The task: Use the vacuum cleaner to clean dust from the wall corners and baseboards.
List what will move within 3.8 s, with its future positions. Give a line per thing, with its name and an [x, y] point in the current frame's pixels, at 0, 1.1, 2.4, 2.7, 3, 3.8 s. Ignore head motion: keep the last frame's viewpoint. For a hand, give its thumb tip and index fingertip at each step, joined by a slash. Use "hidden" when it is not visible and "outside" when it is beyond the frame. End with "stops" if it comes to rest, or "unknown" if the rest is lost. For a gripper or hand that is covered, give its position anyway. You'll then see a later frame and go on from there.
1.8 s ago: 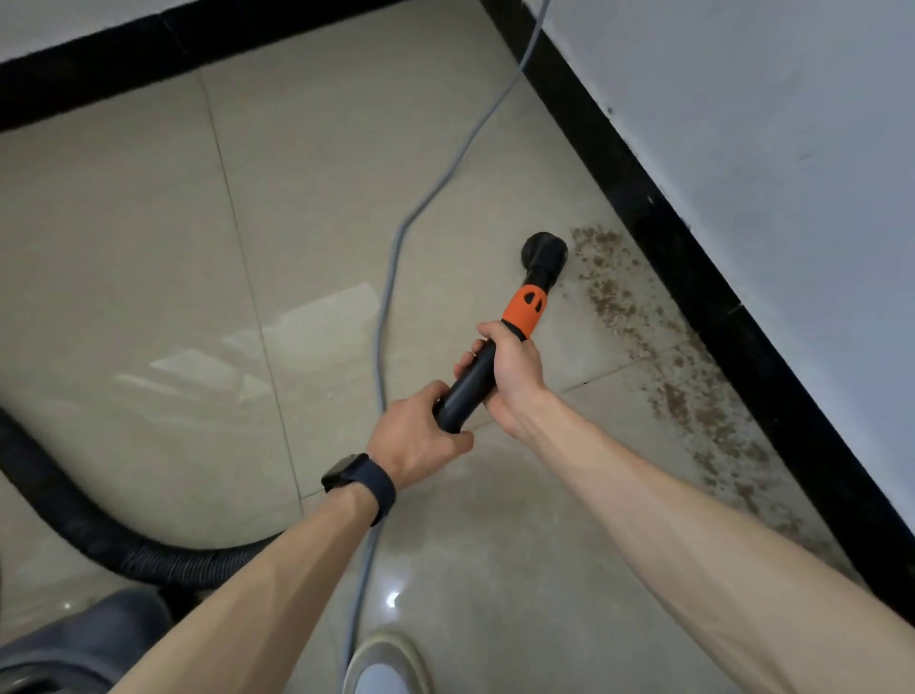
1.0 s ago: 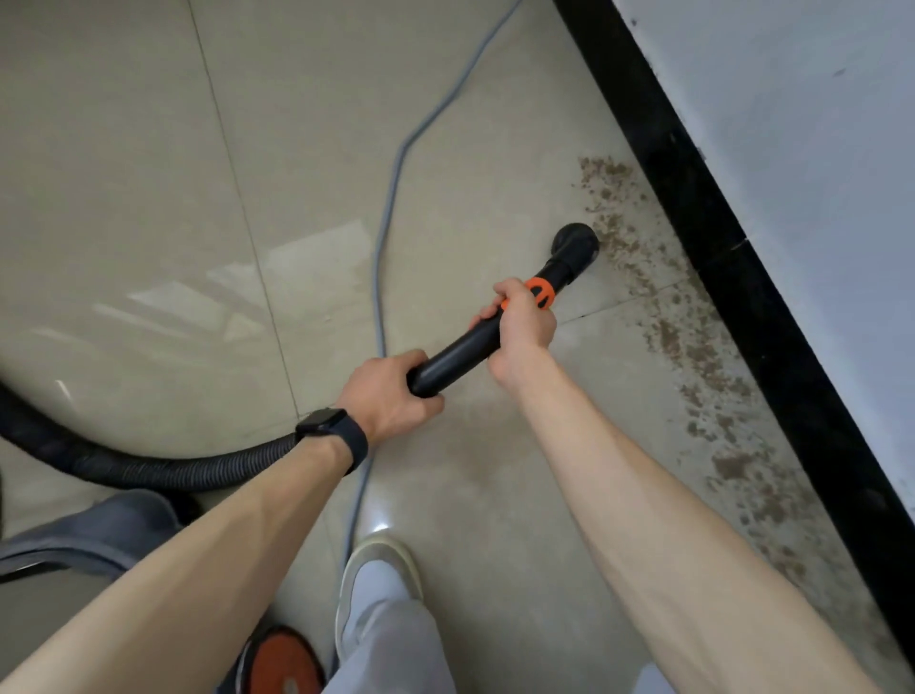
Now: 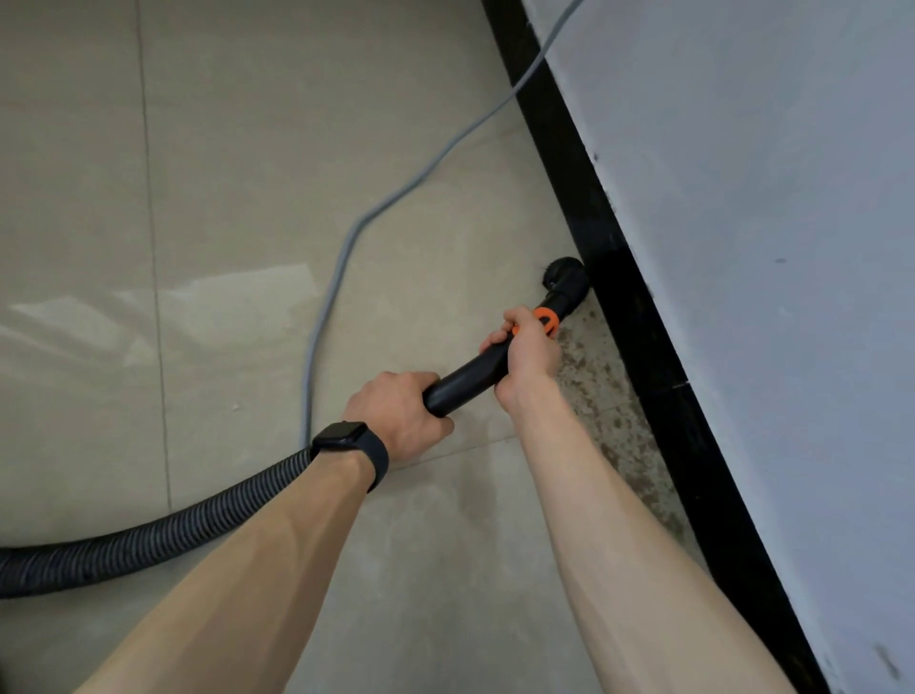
black vacuum hose with orange collar and round brush nozzle: [478, 375] [443, 384] [489, 391] [470, 368] [465, 339] [464, 394]
left hand: [445, 419]/[437, 407] [407, 442]/[391, 428] [459, 452]/[446, 442] [460, 437]/[450, 427] [464, 401]/[453, 395] [441, 455]/[426, 443]
right hand: [497, 322]/[510, 324] [463, 325]/[478, 331] [515, 335]/[529, 338] [505, 308]/[525, 316] [495, 274]/[518, 282] [490, 338]/[505, 337]

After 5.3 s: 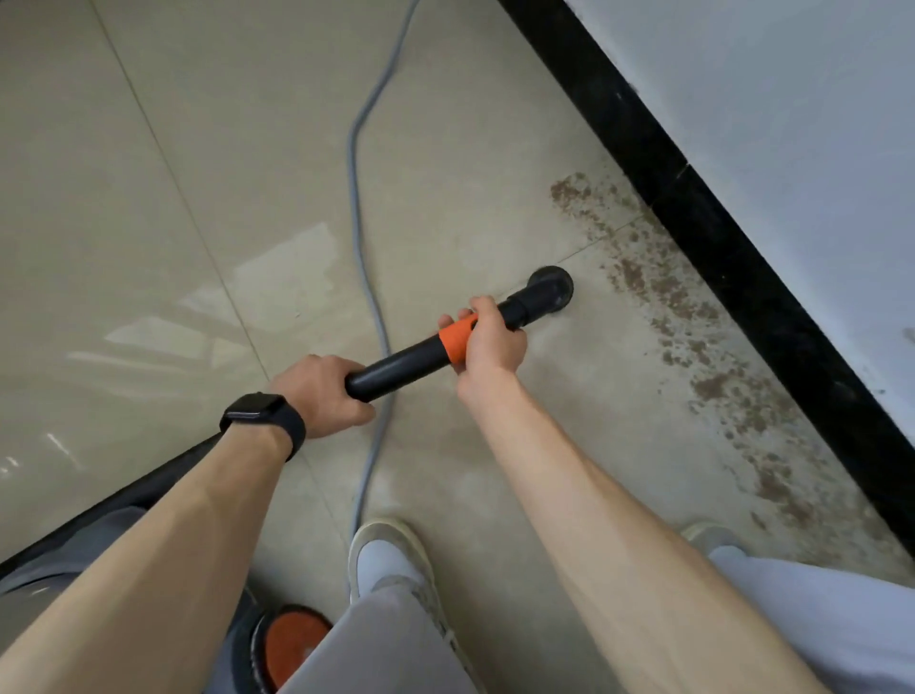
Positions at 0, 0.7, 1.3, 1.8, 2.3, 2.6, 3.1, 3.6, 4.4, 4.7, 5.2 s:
black vacuum hose with orange collar and round brush nozzle: [406, 366] [448, 427] [416, 322] [479, 315] [488, 295] [517, 284] [508, 263] [485, 219] [392, 316] [417, 355] [450, 348]
left hand: [367, 409]/[358, 400] [393, 426]/[385, 408] [377, 377]/[369, 365] [460, 363]/[444, 357] [458, 341]/[447, 332] [474, 320]/[468, 304] [463, 288]/[463, 277] [458, 266]/[455, 260] [363, 358]/[359, 353] [373, 382]/[373, 376] [412, 376]/[411, 365]
right hand: [468, 303]/[476, 311] [533, 424]/[531, 440] [474, 258]/[478, 272] [510, 244]/[520, 249] [519, 223]/[527, 230] [554, 215]/[561, 219] [551, 209]/[557, 210] [515, 144]/[518, 151] [435, 241]/[455, 253] [478, 304]/[490, 308] [504, 291]/[516, 295]

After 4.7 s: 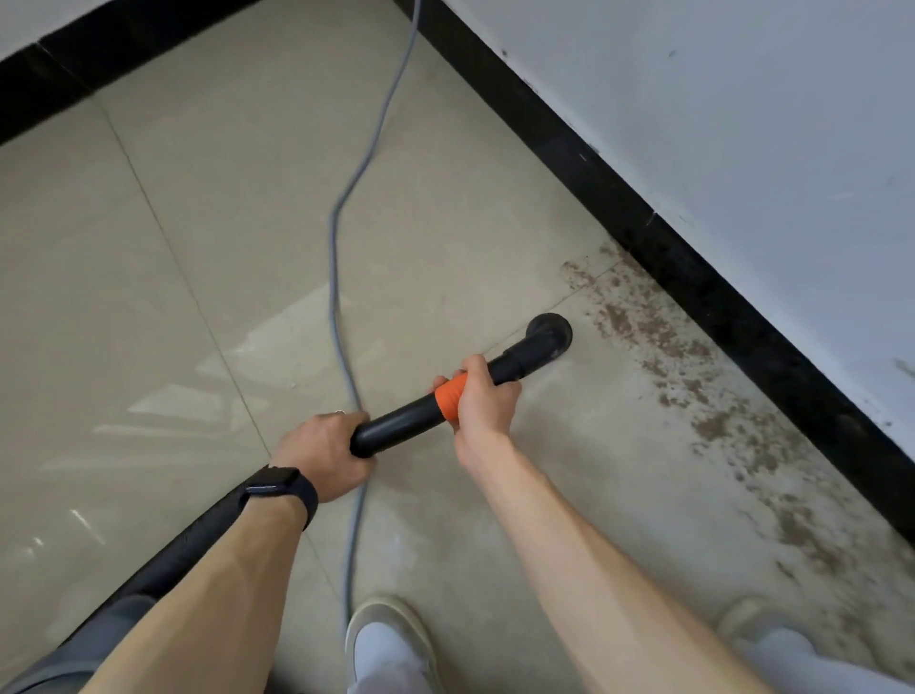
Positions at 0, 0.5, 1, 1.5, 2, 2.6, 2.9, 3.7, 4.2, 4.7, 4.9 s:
black vacuum hose with orange collar and round brush nozzle: [407, 421] [440, 411] [442, 402] [456, 391] [480, 377] [514, 362] [505, 347] [491, 323] [461, 372] [459, 405] [477, 393]
left hand: [366, 452]/[365, 445] [404, 442]/[403, 430] [401, 436]/[400, 426] [418, 427]/[417, 421] [443, 409]/[441, 401] [468, 389]/[468, 381] [462, 379]/[462, 371] [460, 370]/[454, 364] [425, 407]/[424, 395] [420, 434]/[419, 425] [436, 421]/[434, 411]
right hand: [464, 365]/[478, 367] [488, 350]/[501, 353] [487, 344]/[497, 344] [500, 333]/[509, 335] [518, 320]/[526, 320] [549, 308]/[558, 308] [547, 296]/[553, 297] [539, 260]/[546, 272] [516, 314]/[521, 319] [519, 354]/[527, 358] [534, 338]/[543, 343]

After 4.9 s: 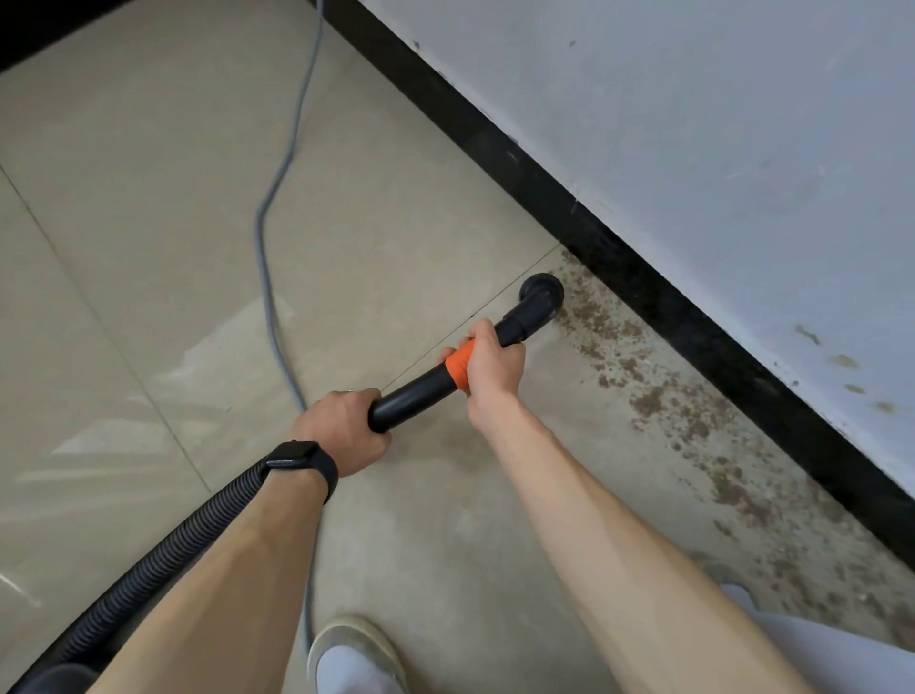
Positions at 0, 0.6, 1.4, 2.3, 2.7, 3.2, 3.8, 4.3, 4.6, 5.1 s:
black vacuum hose with orange collar and round brush nozzle: [420, 393] [457, 363] [418, 316] [393, 401] [439, 361] [387, 437] [438, 404] [478, 386] [472, 371] [451, 356]
left hand: [381, 427]/[379, 417] [414, 392]/[412, 384] [397, 372]/[391, 366] [358, 440]/[357, 431] [408, 411]/[404, 405] [345, 467]/[343, 461] [397, 438]/[394, 433] [429, 414]/[427, 407] [424, 402]/[424, 395] [417, 395]/[414, 385]
right hand: [472, 332]/[482, 337] [500, 308]/[510, 308] [465, 252]/[485, 266] [450, 336]/[461, 343] [480, 292]/[486, 298] [454, 378]/[462, 381] [493, 344]/[499, 348] [524, 331]/[531, 334] [518, 316]/[525, 321] [499, 291]/[499, 301]

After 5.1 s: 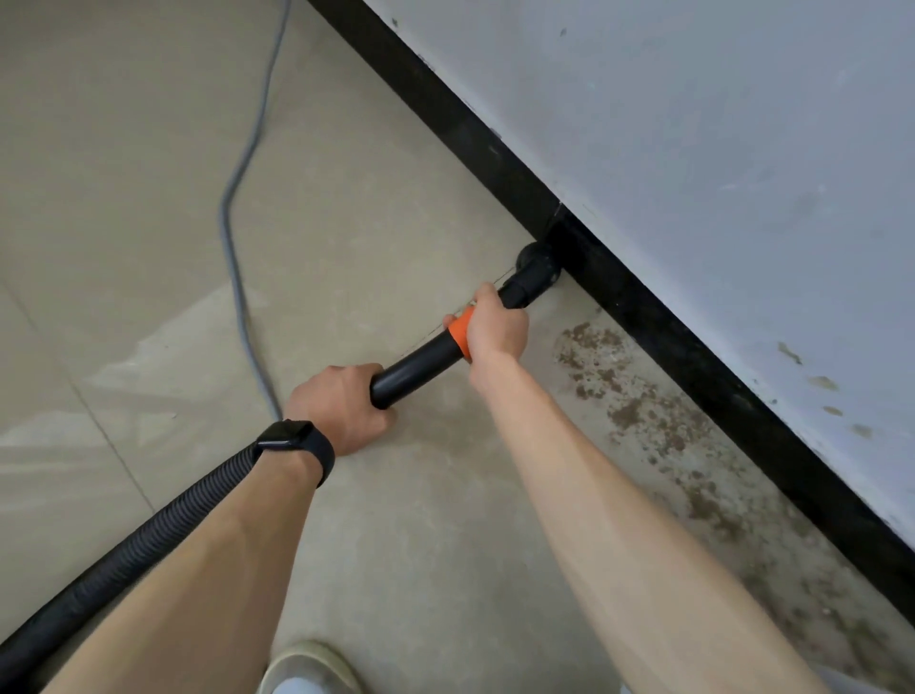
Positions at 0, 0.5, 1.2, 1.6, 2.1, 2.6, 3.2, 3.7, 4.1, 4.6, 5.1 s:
black vacuum hose with orange collar and round brush nozzle: [423, 363] [358, 462] [424, 467] [394, 431] [420, 448] [440, 415] [458, 392] [426, 373] [348, 424] [423, 439] [480, 426]
left hand: [385, 405]/[382, 394] [311, 488]/[308, 478] [369, 482]/[368, 474] [345, 462]/[341, 456] [366, 469]/[362, 463] [388, 441]/[385, 433] [404, 417]/[402, 409] [383, 409]/[380, 396] [306, 458]/[302, 448] [373, 463]/[368, 453] [425, 445]/[423, 436]
right hand: [476, 295]/[476, 306] [443, 406]/[449, 414] [504, 426]/[511, 434] [466, 371]/[473, 379] [492, 399]/[499, 408] [501, 364]/[505, 370] [521, 344]/[524, 347] [491, 312]/[498, 323] [421, 361]/[435, 371] [500, 392]/[500, 398] [545, 379]/[551, 386]

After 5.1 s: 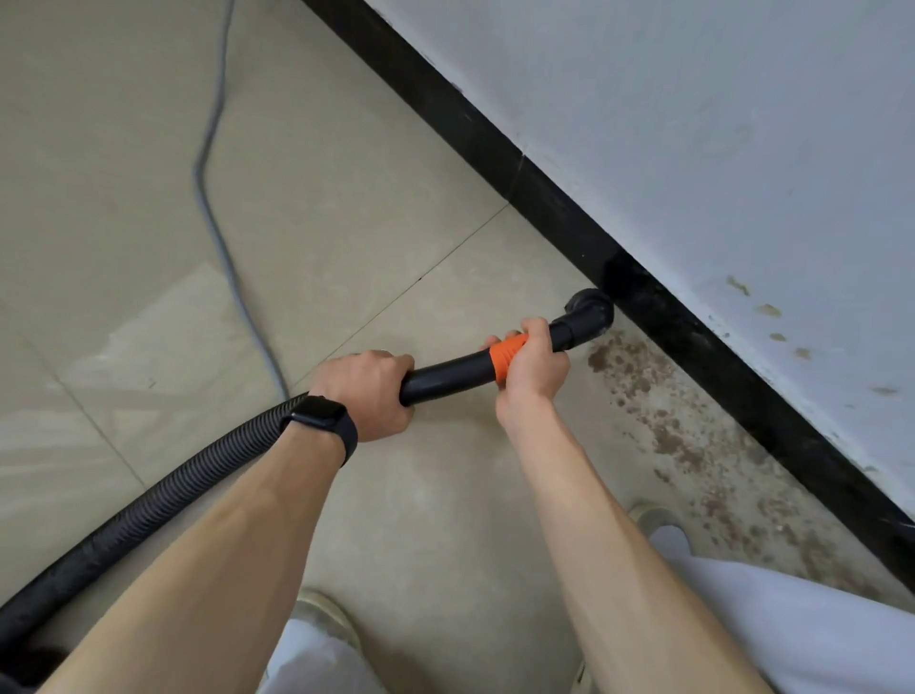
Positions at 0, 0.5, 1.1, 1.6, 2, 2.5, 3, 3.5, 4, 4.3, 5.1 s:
black vacuum hose with orange collar and round brush nozzle: [456, 375] [453, 355] [386, 406] [427, 399] [451, 383] [489, 373] [448, 347] [304, 391] [406, 432] [442, 416] [489, 381]
left hand: [404, 396]/[401, 387] [400, 376]/[398, 365] [337, 422]/[333, 415] [378, 421]/[379, 413] [402, 410]/[399, 404] [439, 409]/[439, 402] [403, 388]/[398, 380] [269, 438]/[262, 431] [354, 448]/[352, 440] [388, 433]/[385, 426] [440, 417]/[439, 410]
right hand: [516, 327]/[522, 333] [513, 308]/[516, 315] [467, 362]/[468, 372] [502, 352]/[504, 359] [527, 338]/[522, 348] [566, 331]/[566, 347] [514, 293]/[524, 311] [371, 318]/[389, 338] [487, 394]/[491, 404] [515, 378]/[517, 388] [562, 335]/[555, 343]

